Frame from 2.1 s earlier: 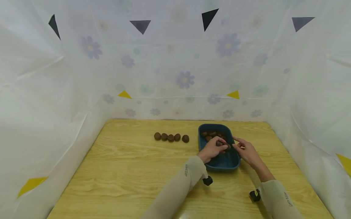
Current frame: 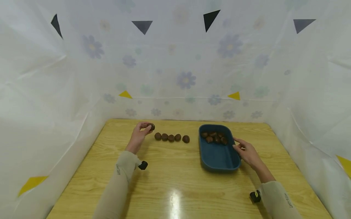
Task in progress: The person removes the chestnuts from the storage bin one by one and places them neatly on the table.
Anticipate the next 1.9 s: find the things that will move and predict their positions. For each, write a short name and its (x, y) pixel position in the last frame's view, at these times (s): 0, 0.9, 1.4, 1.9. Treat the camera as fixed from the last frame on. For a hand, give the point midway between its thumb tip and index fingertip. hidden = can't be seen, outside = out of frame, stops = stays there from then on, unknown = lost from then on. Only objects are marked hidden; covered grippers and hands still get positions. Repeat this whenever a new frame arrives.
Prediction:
brown chestnut: (152, 127) (149, 135) (150, 136) (152, 133)
left hand: (152, 125) (150, 133) stops

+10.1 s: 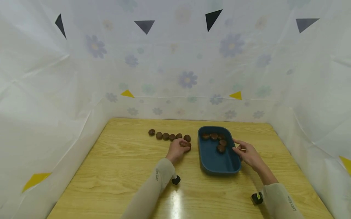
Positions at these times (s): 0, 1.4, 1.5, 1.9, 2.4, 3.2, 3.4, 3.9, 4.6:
brown chestnut: (221, 148) (221, 148) (221, 148) (221, 148) (223, 151) (227, 152) (226, 151) (225, 146) (215, 140)
left hand: (190, 146) (213, 134) (217, 136) (220, 139) (224, 146) (228, 150) (227, 149) (226, 144) (215, 138)

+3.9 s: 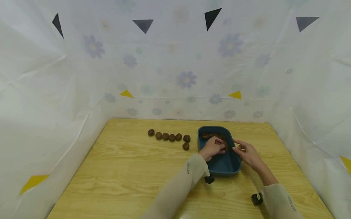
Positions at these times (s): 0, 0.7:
brown chestnut: (225, 147) (215, 140)
left hand: (226, 144) (215, 138)

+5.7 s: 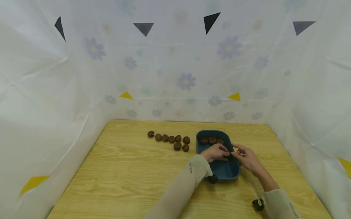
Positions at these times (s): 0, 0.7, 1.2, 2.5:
brown chestnut: (227, 155) (228, 151) (227, 147) (190, 135)
left hand: (231, 153) (231, 149) (230, 143) (193, 131)

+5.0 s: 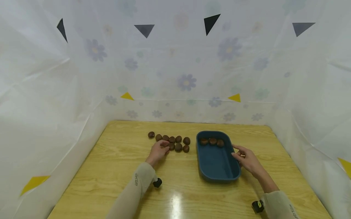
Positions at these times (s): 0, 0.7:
left hand: (170, 146) (182, 136)

